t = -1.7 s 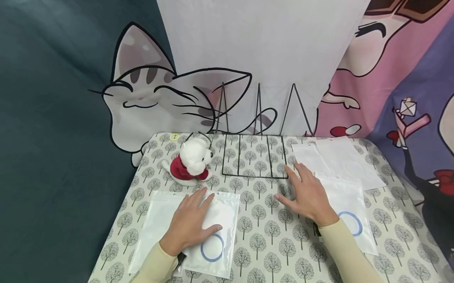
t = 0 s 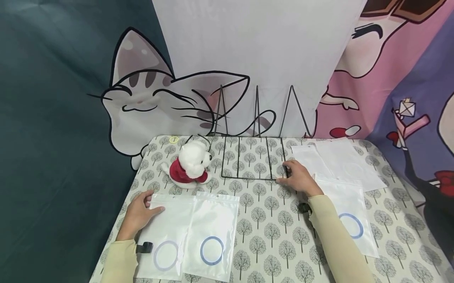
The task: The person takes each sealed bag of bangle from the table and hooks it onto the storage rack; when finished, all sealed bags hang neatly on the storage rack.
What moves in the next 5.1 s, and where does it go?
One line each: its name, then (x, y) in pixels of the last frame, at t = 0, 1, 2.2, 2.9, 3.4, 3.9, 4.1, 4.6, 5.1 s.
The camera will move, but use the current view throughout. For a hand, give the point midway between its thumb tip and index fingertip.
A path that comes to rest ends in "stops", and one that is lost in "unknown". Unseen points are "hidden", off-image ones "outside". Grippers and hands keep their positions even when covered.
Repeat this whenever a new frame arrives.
sealed bag with lavender bangle: (165, 235) (167, 236) (221, 186) (217, 160) (217, 157) (222, 140) (222, 139) (225, 127) (220, 127)
left hand: (155, 201) (154, 202) (195, 169) (195, 138) (195, 134) (201, 126) (202, 122) (203, 111) (199, 109)

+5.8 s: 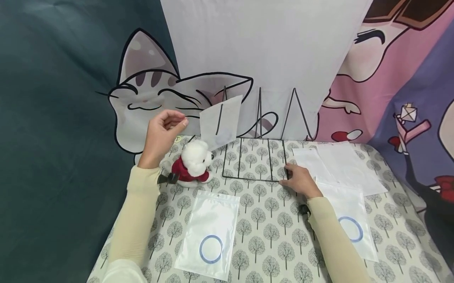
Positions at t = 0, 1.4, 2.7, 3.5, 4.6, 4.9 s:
sealed bag with blue bangle: (210, 234) (210, 234) (210, 239) (209, 237) (228, 173) (231, 159)
left hand: (185, 119) (199, 205) (202, 206) (202, 202) (210, 159) (209, 142)

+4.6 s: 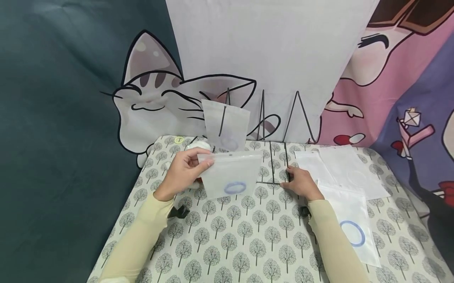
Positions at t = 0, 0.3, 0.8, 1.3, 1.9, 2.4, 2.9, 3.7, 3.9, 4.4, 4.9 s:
sealed bag with blue bangle: (231, 175) (233, 161) (222, 153) (226, 148) (229, 136) (227, 127) (225, 130) stops
left hand: (213, 160) (212, 143) (203, 141) (208, 133) (212, 120) (209, 114) (196, 114) (242, 173) (248, 177) (247, 189) (244, 189)

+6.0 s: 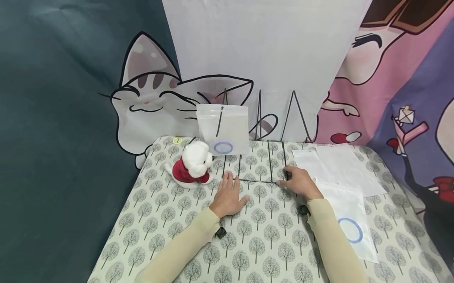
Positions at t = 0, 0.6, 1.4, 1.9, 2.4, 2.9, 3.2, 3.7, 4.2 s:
sealed bag with white bangle: (348, 170) (348, 170) (348, 170) (348, 170) (337, 168) (340, 162) (338, 158) (331, 152) (321, 162)
right hand: (281, 175) (300, 163) (338, 147) (347, 152) (347, 153) (355, 142) (357, 137) (364, 135) (353, 146)

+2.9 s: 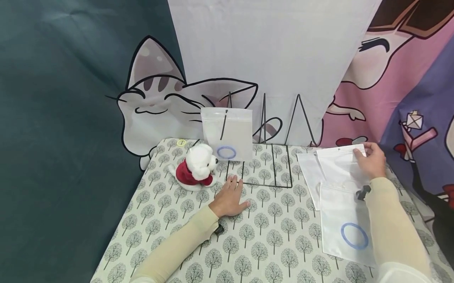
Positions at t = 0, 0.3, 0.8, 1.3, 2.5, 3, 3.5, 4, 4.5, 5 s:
sealed bag with white bangle: (345, 167) (344, 163) (336, 157) (326, 167) (269, 170) (264, 158) (260, 142) (262, 137) stops
right hand: (361, 147) (363, 142) (370, 139) (359, 150) (295, 150) (288, 139) (284, 124) (286, 123) (304, 128) (325, 139)

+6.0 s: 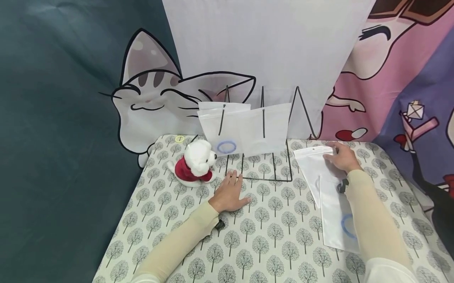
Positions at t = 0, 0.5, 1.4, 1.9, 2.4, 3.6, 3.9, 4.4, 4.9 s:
sealed bag with beige bangle: (319, 170) (322, 164) (324, 150) (339, 168) (339, 186) (267, 163) (260, 158) (259, 148) (261, 141)
right hand: (328, 149) (338, 138) (356, 133) (376, 143) (363, 157) (289, 145) (285, 141) (285, 131) (283, 120)

